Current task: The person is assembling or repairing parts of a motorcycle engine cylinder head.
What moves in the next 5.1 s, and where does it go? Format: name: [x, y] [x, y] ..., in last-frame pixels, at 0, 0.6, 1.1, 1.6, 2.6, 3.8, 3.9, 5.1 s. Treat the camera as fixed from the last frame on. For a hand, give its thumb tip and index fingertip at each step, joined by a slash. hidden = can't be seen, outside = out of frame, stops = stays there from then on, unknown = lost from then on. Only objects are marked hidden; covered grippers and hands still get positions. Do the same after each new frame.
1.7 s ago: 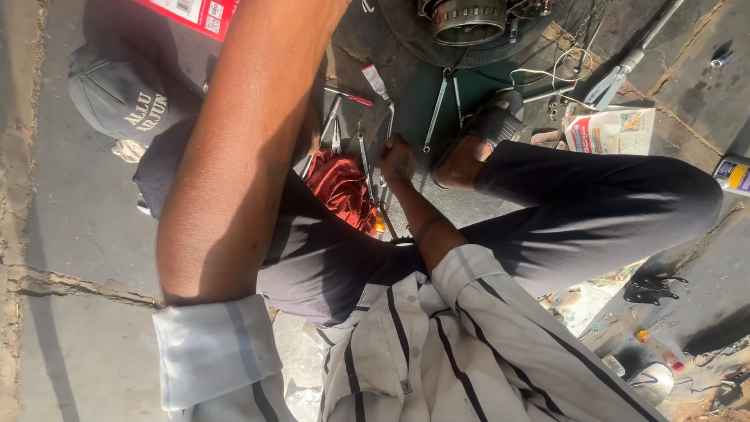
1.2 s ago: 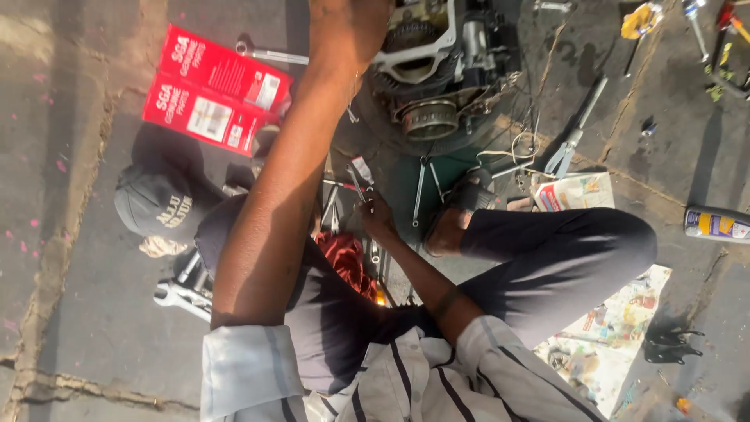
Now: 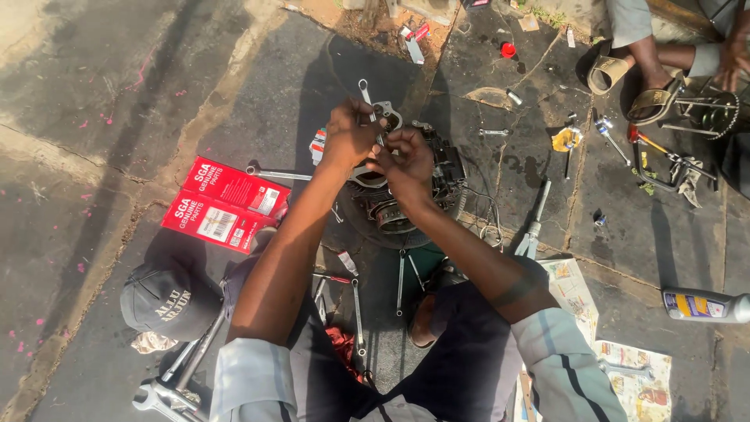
long silver ring spanner: [374, 120] [377, 136] [383, 155] [379, 161] [331, 149] hidden hidden [320, 132]
left hand: [384, 122]/[370, 118] [386, 116]/[391, 100] [397, 140]/[413, 129] [395, 143]/[406, 147] [348, 145]/[356, 139] [350, 136]/[352, 138] [351, 137]/[353, 139] [343, 122]/[344, 132]
right hand: [377, 152]/[386, 139] [395, 131]/[391, 120] [389, 136]/[379, 135] [374, 153]/[371, 143] [416, 109]/[413, 104] [393, 142]/[378, 133] [391, 140]/[378, 134] [391, 137]/[386, 129]

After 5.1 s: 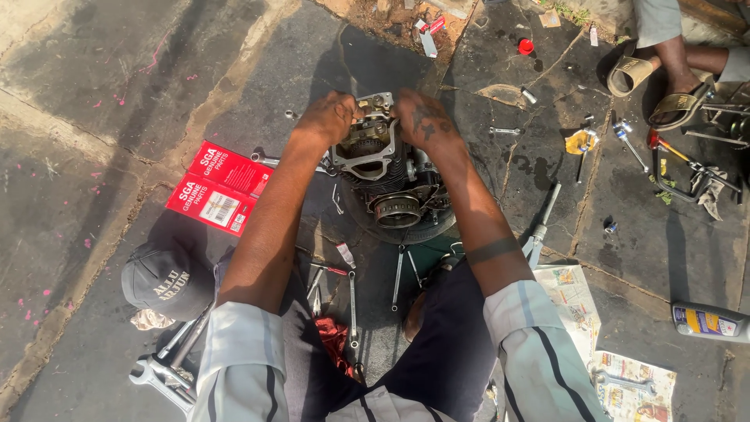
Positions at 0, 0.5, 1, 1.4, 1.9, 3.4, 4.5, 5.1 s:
left hand: [355, 106]/[356, 117] [363, 104]/[357, 115] [356, 98]/[362, 112] [351, 117]/[363, 104] [351, 116]/[351, 99] [325, 117]/[338, 110] [316, 108]/[337, 113] [320, 109]/[337, 115]
right hand: [403, 123]/[398, 115] [406, 128]/[389, 116] [409, 123]/[397, 113] [400, 114]/[393, 98] [390, 118]/[388, 100] [390, 118]/[390, 112] [405, 108]/[398, 90] [396, 113]/[384, 104]

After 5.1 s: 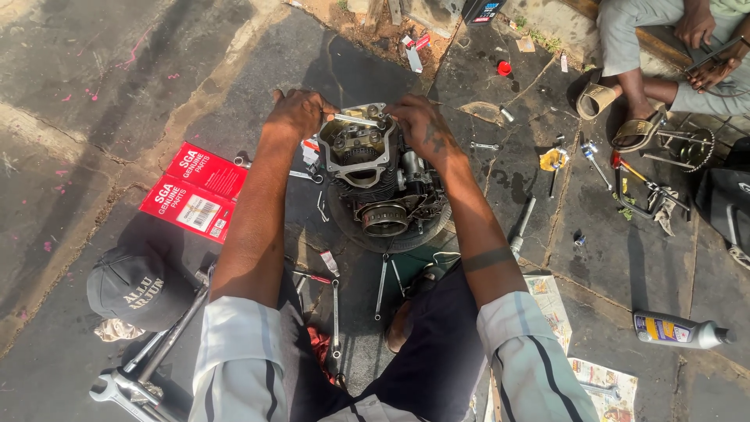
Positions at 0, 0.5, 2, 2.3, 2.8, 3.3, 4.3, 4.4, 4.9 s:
long silver ring spanner: [328, 115] [331, 116] [331, 109] [335, 116] [346, 93] [344, 86] [340, 138] [336, 129] [336, 107]
left hand: [321, 111]/[336, 118] [320, 118]/[337, 118] [300, 104]/[285, 106] [317, 110]/[291, 102] [333, 71]/[317, 66] [317, 60]/[313, 63] [312, 138]/[301, 150] [304, 122]/[295, 134] [307, 84]/[298, 87]

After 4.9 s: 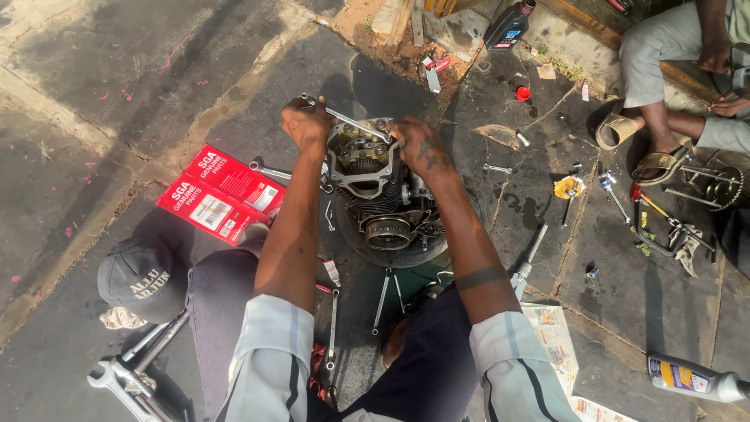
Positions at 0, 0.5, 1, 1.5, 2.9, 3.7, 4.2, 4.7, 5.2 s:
long silver ring spanner: [348, 120] [342, 134] [345, 154] [347, 151] [333, 140] [340, 141] stops
left hand: [322, 97]/[314, 100] [313, 123]/[307, 133] [316, 153]/[311, 168] [324, 149]/[316, 167] [284, 110]/[293, 124] [287, 107]/[295, 133] [297, 111]/[301, 135] [310, 100]/[305, 125] [311, 94]/[305, 123]
right hand: [403, 138]/[389, 119] [401, 138]/[386, 123] [400, 143]/[385, 124] [390, 132]/[386, 124] [387, 147]/[380, 139] [402, 137]/[392, 131] [403, 140]/[391, 130] [383, 179]/[397, 131] [366, 183]/[396, 125]

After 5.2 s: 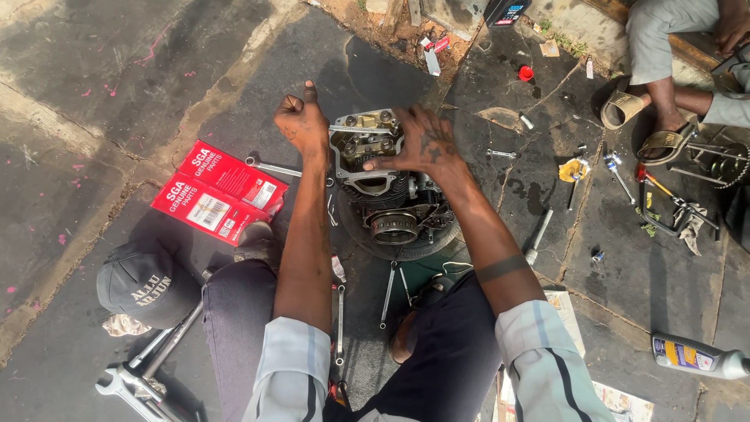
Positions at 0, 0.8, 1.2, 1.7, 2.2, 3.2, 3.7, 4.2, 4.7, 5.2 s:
long silver ring spanner: [341, 128] [347, 115] [351, 103] [368, 99] [478, 87] [445, 89] [442, 92] [430, 95] [418, 120] [459, 113]
left hand: [307, 85]/[303, 116] [316, 41]/[315, 70] [359, 74]/[336, 91] [388, 85]/[357, 100] [370, 120]/[372, 124] [390, 128]/[394, 120] [388, 116]/[390, 123] [387, 116]/[388, 123] [422, 147]/[419, 114] [401, 105]/[407, 84]
right hand: [369, 175]/[397, 114] [378, 174]/[394, 112] [367, 144]/[393, 109] [377, 137]/[396, 108] [454, 100]/[443, 122] [426, 108]/[420, 134] [424, 110]/[420, 137] [416, 114]/[416, 141] [426, 104]/[410, 111] [420, 111]/[413, 118]

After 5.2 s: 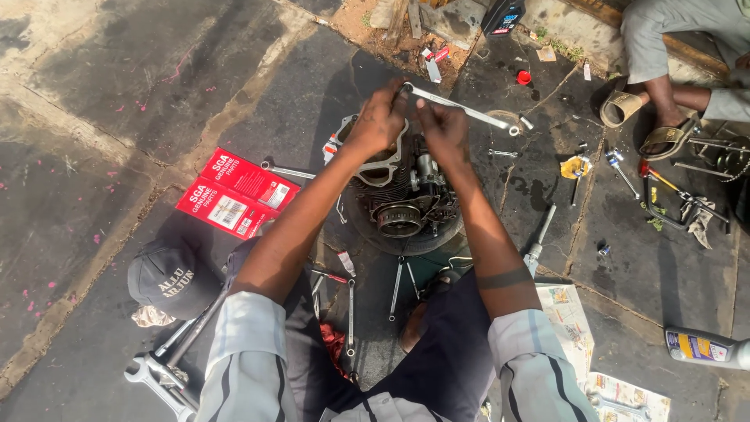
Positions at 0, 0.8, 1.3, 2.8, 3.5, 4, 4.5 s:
long silver ring spanner: [459, 109] [436, 132] [387, 147] [321, 148] [347, 127] [353, 134] [352, 136]
thin metal feeler gauge strip: hidden hidden hidden [429, 92] [420, 98] [419, 112] hidden
left hand: [403, 102]/[408, 83] [387, 128]/[396, 120] [388, 123]/[393, 112] [367, 133]/[372, 128] [365, 121]/[375, 129] [376, 132]/[378, 136] [376, 133]/[374, 136]
right hand: [422, 108]/[415, 116] [452, 137]/[455, 129] [391, 158]/[388, 152] [434, 105]/[438, 99] [427, 112]/[426, 98] [426, 113]/[419, 103] [426, 131]/[414, 117]

